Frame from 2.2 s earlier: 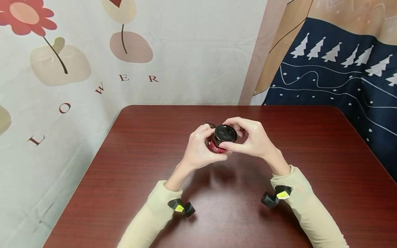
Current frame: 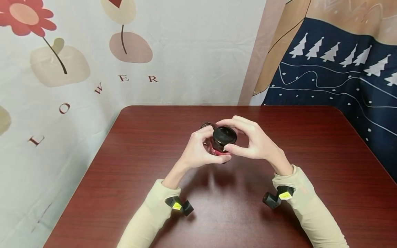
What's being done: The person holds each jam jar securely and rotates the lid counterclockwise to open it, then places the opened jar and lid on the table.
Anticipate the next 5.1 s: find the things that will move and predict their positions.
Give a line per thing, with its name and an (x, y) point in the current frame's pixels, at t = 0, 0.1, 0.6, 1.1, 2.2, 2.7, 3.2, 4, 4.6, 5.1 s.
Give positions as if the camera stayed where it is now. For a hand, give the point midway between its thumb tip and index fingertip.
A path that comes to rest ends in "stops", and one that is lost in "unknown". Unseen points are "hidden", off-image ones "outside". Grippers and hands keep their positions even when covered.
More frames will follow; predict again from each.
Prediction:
glass jam jar with red label: (218, 148) (219, 148) (217, 144) (219, 147) (220, 149) (218, 146) (218, 147) (220, 150) (221, 154) (223, 158)
black jar lid with white lining: (225, 136) (225, 135) (225, 132) (226, 134) (226, 136) (227, 134) (228, 136) (229, 140) (229, 143) (230, 145)
left hand: (221, 151) (222, 149) (221, 145) (222, 148) (222, 151) (222, 146) (220, 147) (224, 152) (221, 159) (224, 161)
right hand: (216, 135) (217, 134) (217, 133) (218, 135) (218, 136) (219, 136) (219, 138) (220, 144) (220, 147) (221, 147)

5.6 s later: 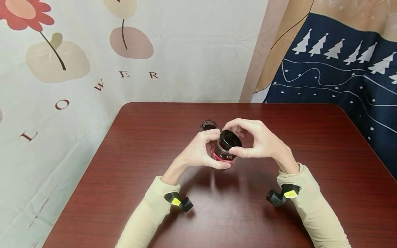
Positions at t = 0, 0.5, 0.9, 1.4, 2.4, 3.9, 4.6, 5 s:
glass jam jar with red label: (224, 153) (222, 148) (222, 146) (219, 142) (214, 137) (209, 135) (208, 137) (208, 138)
black jar lid with white lining: (231, 140) (233, 134) (234, 131) (235, 126) (237, 127) (238, 133) (237, 135) (236, 138)
left hand: (223, 158) (221, 156) (221, 153) (220, 149) (214, 143) (207, 142) stops
right hand: (222, 141) (224, 135) (227, 131) (228, 128) (231, 129) (233, 133) (233, 136) (232, 139)

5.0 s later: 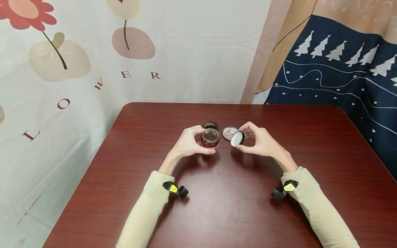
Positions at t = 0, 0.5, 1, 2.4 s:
glass jam jar with red label: (210, 139) (209, 140) (210, 143) (210, 147)
black jar lid with white lining: (238, 139) (237, 143) (235, 145) (233, 149)
right hand: (233, 140) (233, 143) (232, 147) (231, 151)

